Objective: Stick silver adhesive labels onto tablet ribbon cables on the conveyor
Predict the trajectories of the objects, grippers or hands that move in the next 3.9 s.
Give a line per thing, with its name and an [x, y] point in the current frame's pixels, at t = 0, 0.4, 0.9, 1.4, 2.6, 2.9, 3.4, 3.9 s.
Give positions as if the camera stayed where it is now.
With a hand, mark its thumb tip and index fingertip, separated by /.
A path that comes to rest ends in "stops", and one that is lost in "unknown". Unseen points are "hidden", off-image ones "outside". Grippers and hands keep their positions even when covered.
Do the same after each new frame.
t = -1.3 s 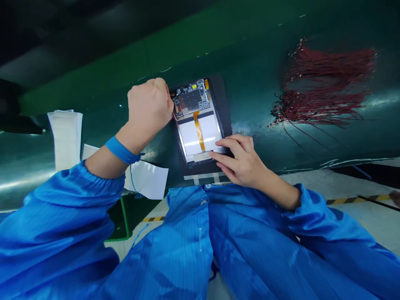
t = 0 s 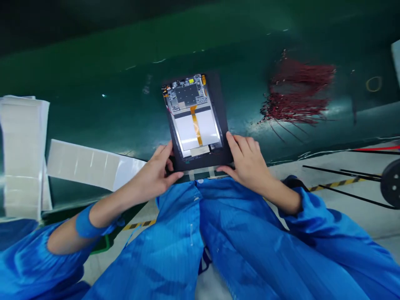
open tablet on black foam pad: [193, 118] [195, 7] outside stops
partly used sheet of silver labels: [97, 167] [97, 167] [109, 169] [112, 173] [94, 187] [89, 190] [83, 193] [85, 190]
left hand: [181, 172]/[179, 142] [174, 106]/[158, 69] [144, 190]/[115, 171] [93, 214]/[78, 197] [71, 209]/[59, 194] [47, 206]/[56, 197] [24, 211]/[46, 202] [38, 207]/[33, 195]
right hand: [217, 166]/[226, 132] [215, 80]/[227, 50] [144, 79]/[158, 65] [129, 175]/[123, 173] [88, 184]/[81, 182] [82, 181]/[75, 185] [73, 188]/[68, 187] [46, 186]/[68, 183]

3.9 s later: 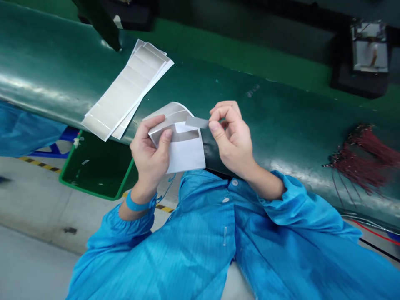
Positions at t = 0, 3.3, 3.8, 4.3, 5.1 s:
open tablet on black foam pad with white tag: hidden hidden hidden [229, 99] [266, 142]
partly used sheet of silver labels: [177, 137] hidden hidden [158, 112] [158, 112]
silver adhesive label: [197, 122] hidden hidden [385, 110] [298, 133]

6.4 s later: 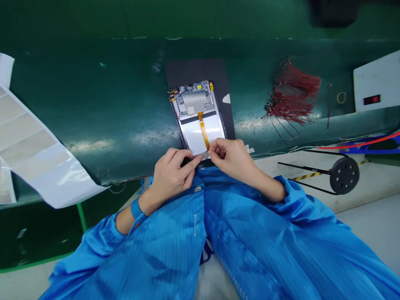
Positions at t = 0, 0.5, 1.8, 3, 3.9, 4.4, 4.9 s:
silver adhesive label: [204, 156] [204, 155] hidden [211, 154] stops
left hand: [192, 163]/[201, 158] [194, 164]/[201, 156] [252, 126]/[243, 130] [202, 167]/[212, 163] [208, 161]/[216, 157] [172, 92]/[167, 97] [171, 93]/[167, 96]
right hand: [211, 154]/[213, 158] [213, 150]/[217, 148] [250, 126]/[244, 128] [224, 158]/[221, 160] [232, 138]/[230, 138] [222, 130]/[218, 123] [223, 131]/[219, 124]

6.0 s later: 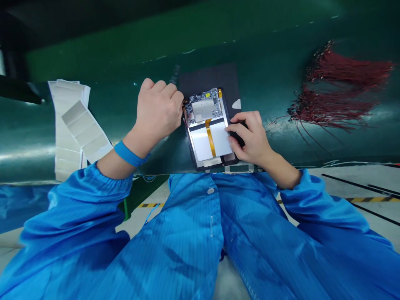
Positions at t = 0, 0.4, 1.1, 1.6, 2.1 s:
left hand: [184, 104]/[180, 112] [186, 105]/[183, 111] [135, 88]/[131, 87] [154, 116]/[153, 107] [197, 154]/[191, 125]
right hand: [230, 139]/[225, 132] [231, 138]/[224, 132] [231, 139]/[225, 132] [254, 129]/[249, 125] [239, 128]/[243, 121]

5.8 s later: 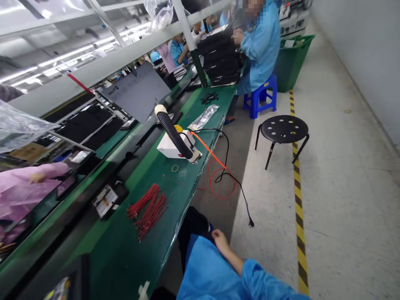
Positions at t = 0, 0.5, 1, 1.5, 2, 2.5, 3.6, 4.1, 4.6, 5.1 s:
right hand: [208, 222]/[209, 216] [187, 250]/[187, 240] outside/[187, 295] outside/[129, 293] [120, 274]/[126, 274] outside outside outside outside outside

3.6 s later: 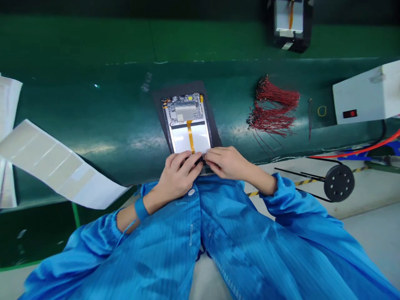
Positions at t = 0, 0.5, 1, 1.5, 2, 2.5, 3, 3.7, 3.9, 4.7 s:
partly used sheet of silver labels: [59, 166] [59, 166] [63, 186] [93, 175] [91, 181] [70, 171] [65, 155] stops
silver adhesive label: hidden hidden hidden hidden hidden [138, 181] [188, 161] stops
left hand: [194, 167]/[201, 164] [104, 171]/[92, 156] [75, 203]/[31, 205] [100, 196]/[48, 181] [87, 195]/[85, 190] [63, 181]/[56, 168] [121, 184]/[101, 159] [181, 173]/[188, 161] [179, 173]/[186, 161] [162, 134]/[163, 134]
right hand: [208, 162]/[206, 164] [220, 158]/[216, 160] [141, 178]/[134, 172] [120, 176]/[110, 165] [107, 173]/[103, 169] [154, 174]/[152, 175] [193, 158]/[196, 162] [194, 158]/[196, 163] [196, 158]/[198, 161] [208, 163]/[195, 159]

